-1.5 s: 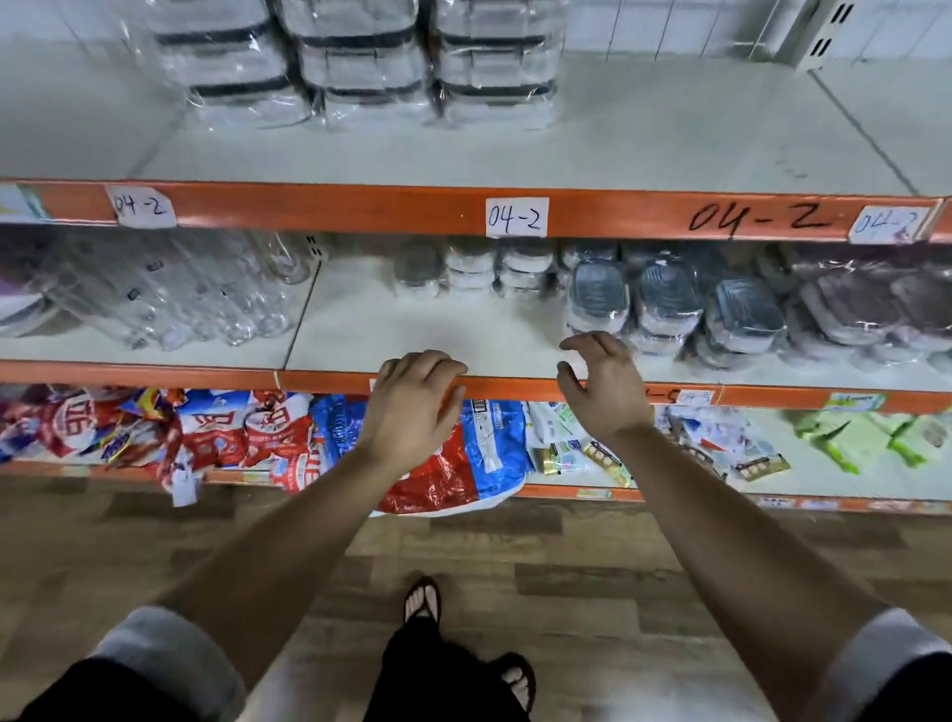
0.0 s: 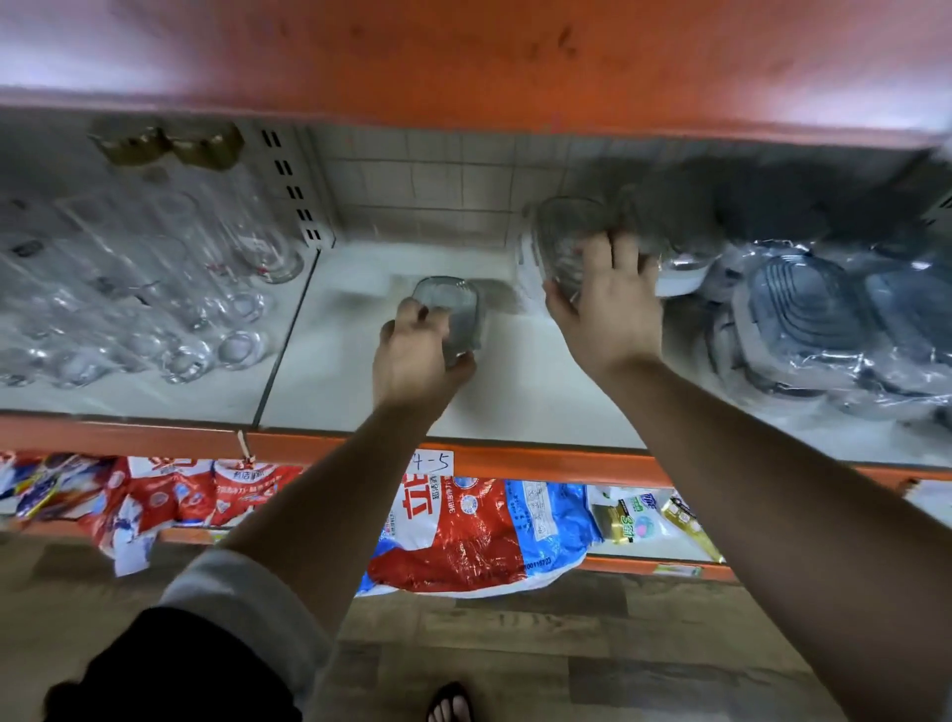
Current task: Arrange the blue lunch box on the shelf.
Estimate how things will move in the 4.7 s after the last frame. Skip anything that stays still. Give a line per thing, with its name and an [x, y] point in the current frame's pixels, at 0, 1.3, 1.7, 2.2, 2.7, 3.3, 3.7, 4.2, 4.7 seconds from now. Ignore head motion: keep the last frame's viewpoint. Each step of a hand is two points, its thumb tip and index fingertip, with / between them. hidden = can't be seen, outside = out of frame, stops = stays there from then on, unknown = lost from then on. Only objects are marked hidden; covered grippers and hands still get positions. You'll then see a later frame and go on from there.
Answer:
gray-lidded lunch box: [446, 316] hidden hidden hidden outside outside outside outside outside
gray-lidded lunch box: [568, 246] hidden outside outside outside outside outside outside outside

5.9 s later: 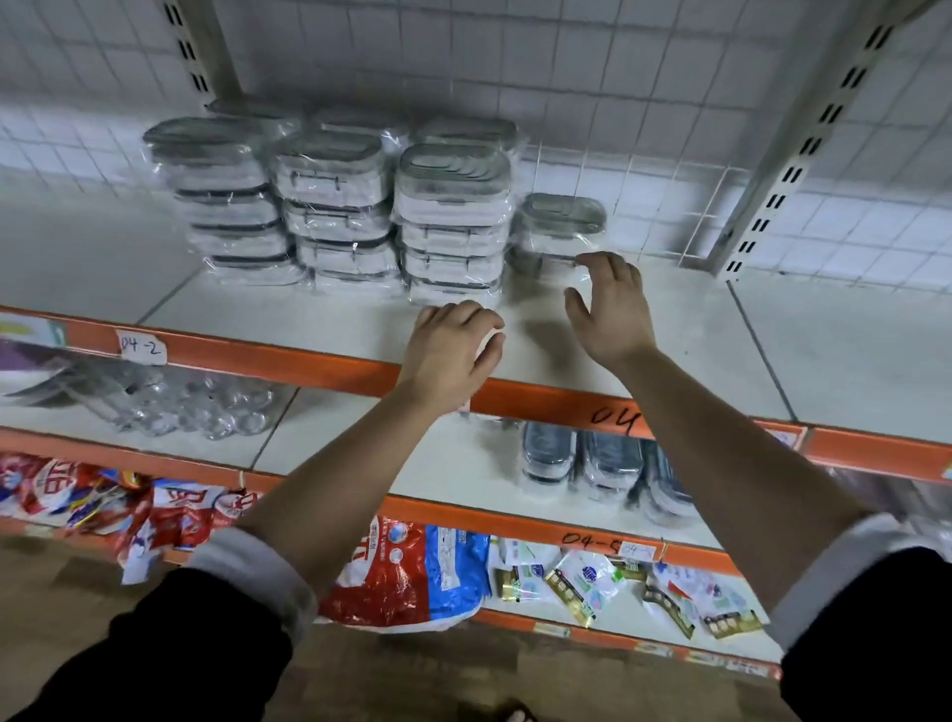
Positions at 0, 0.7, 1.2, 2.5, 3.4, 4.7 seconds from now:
gray-lidded lunch box: hidden [422, 401] [422, 401] [378, 496] [423, 386] [564, 290]
gray-lidded lunch box: hidden [474, 400] [474, 400] [459, 500] [571, 409] [678, 322]
left hand: [494, 338]/[492, 333] [369, 500]/[376, 491] [426, 439]/[424, 406] [382, 533]/[377, 512] [419, 420]/[414, 389] [568, 305]/[554, 280]
right hand: [574, 291]/[582, 261] [456, 492]/[460, 474] [471, 430]/[482, 405] [456, 521]/[483, 503] [585, 432]/[605, 398] [655, 336]/[703, 325]

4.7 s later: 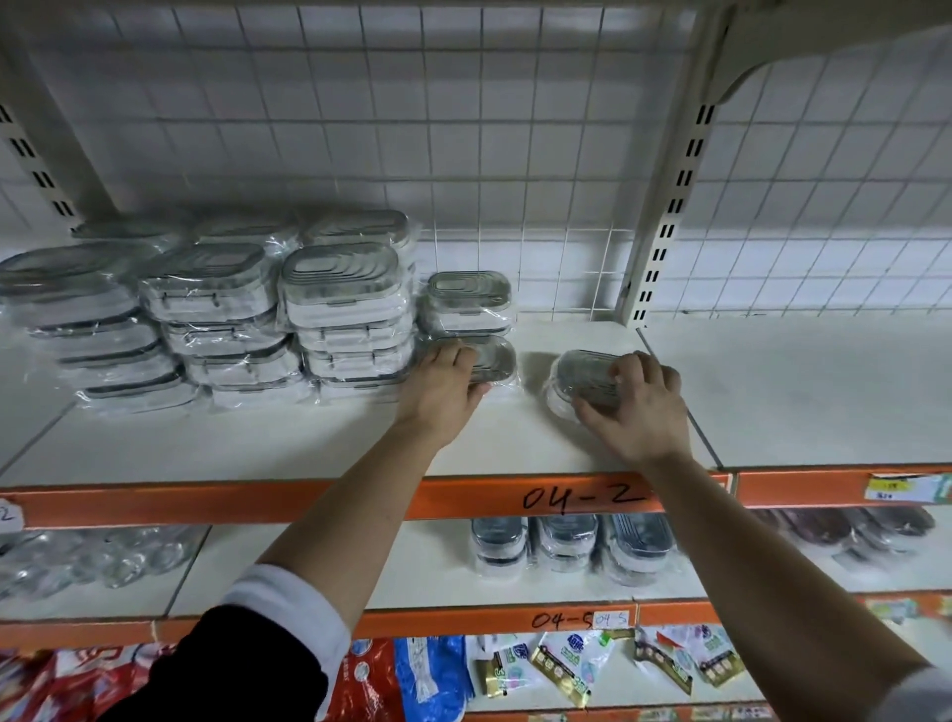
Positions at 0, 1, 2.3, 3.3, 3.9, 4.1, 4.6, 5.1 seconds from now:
gray-lidded lunch box: [589, 386] [488, 278] [463, 280] stops
gray-lidded lunch box: [371, 491] [371, 491] [371, 491] [371, 491] [366, 513] [356, 544] [315, 673] [360, 591]
gray-lidded lunch box: [381, 517] [381, 517] [381, 517] [381, 517] [388, 509] [371, 542] [304, 721] [373, 706]
left hand: [486, 379]/[469, 354] [436, 417]/[428, 408] [379, 580]/[386, 560] [393, 537]/[383, 498] [387, 535]/[368, 516] [371, 576]/[354, 551] outside/[296, 695] [335, 675]/[321, 618]
right hand: [574, 399]/[618, 378] [485, 290]/[518, 271] [455, 445]/[462, 427] [414, 515]/[425, 474] [409, 506]/[426, 478] [398, 543]/[415, 516] [390, 684]/[415, 632] [489, 606]/[520, 545]

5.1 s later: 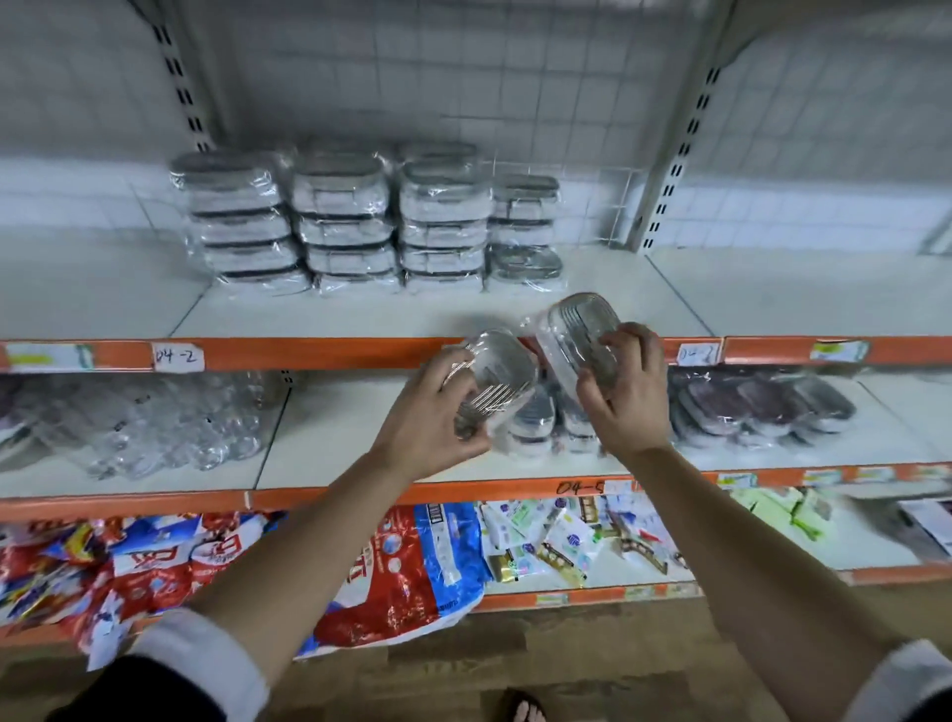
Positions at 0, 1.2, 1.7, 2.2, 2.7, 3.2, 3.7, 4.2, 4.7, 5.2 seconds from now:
gray-lidded lunch box: [492, 381] [548, 243] [539, 244] [530, 248] stops
gray-lidded lunch box: [582, 342] [620, 288] [620, 288] [640, 240] [518, 168] [513, 168] [527, 173] stops
left hand: [477, 434]/[466, 399] [561, 262]/[542, 220] [537, 255]/[536, 228] [528, 281]/[515, 280] [528, 287]/[512, 283] [525, 288]/[511, 285] [486, 321]/[475, 312] [437, 460]/[431, 449] [471, 480]/[462, 452] [479, 422]/[473, 398]
right hand: [588, 374]/[600, 348] [612, 297]/[635, 286] [612, 298]/[633, 280] [626, 252]/[652, 245] [518, 175]/[531, 154] [521, 161]/[523, 144] [549, 240]/[552, 226] [521, 392]/[523, 386] [520, 443]/[528, 419] [512, 419]/[522, 410]

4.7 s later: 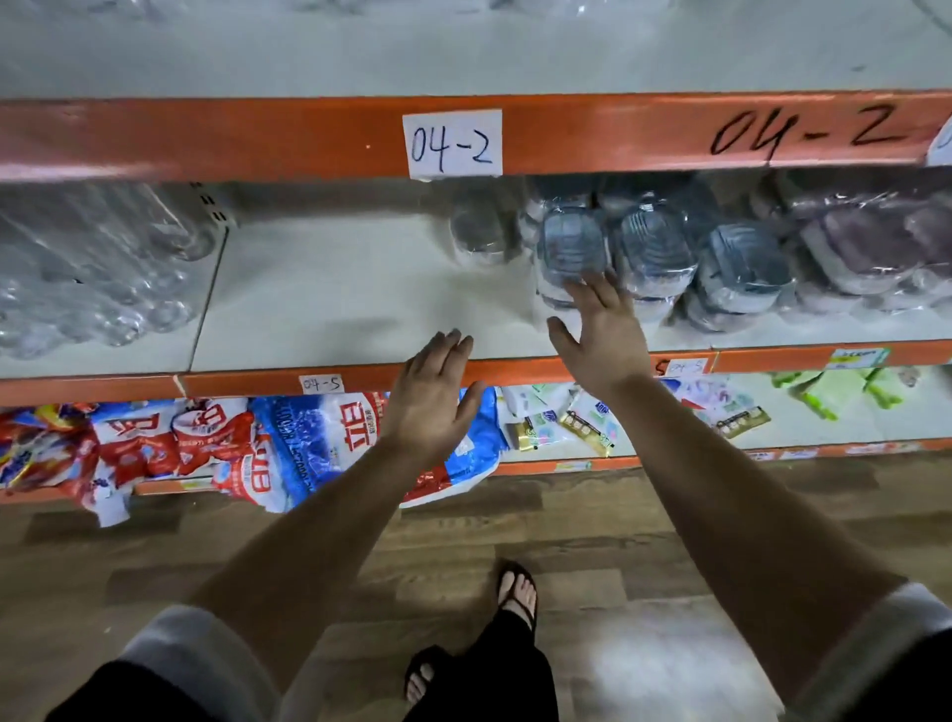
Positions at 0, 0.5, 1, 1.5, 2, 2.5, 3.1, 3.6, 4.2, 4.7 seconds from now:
gray-lidded lunch box: [479, 231] [479, 231] [475, 254] [474, 321] [519, 367] [584, 99] outside outside outside outside
blue-lidded lunch box: [573, 252] [571, 246] [571, 246] [586, 288] [753, 315] [926, 47] outside outside outside outside
left hand: [478, 377]/[465, 334] [493, 282]/[484, 246] [494, 280]/[469, 262] [486, 358]/[459, 341] [511, 443]/[478, 391] [580, 186]/[559, 60] outside outside [760, 21]/[732, 18] [734, 37]/[701, 24]
right hand: [554, 320]/[569, 282] [542, 280]/[557, 265] [542, 269]/[554, 264] [561, 329]/[583, 304] [699, 385]/[734, 341] [920, 114]/[916, 47] [877, 18]/outside outside outside outside

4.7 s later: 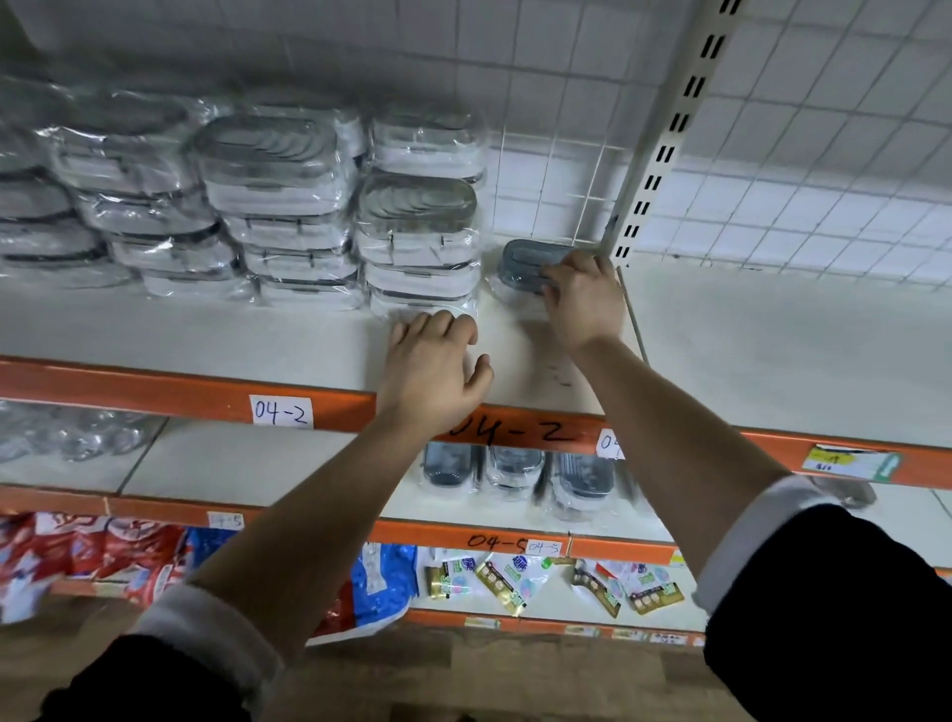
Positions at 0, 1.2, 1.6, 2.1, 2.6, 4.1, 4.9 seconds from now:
blue-lidded lunch box: [535, 269] [534, 248] stops
blue-lidded lunch box: [448, 464] [448, 464] [448, 464] [448, 464] [448, 458] [516, 411] [559, 338]
blue-lidded lunch box: [583, 478] [583, 478] [583, 478] [583, 478] [584, 465] [690, 423] [671, 337]
left hand: [480, 359]/[466, 345] [481, 396]/[466, 369] [484, 568]/[475, 560] [465, 490]/[458, 447] [465, 481]/[453, 460] [512, 460]/[506, 376] [568, 373]/[566, 315]
right hand: [552, 286]/[546, 271] [564, 361]/[563, 329] [584, 524]/[586, 505] [556, 493]/[579, 457] [561, 477]/[578, 453] [685, 463]/[707, 417] [676, 353]/[693, 338]

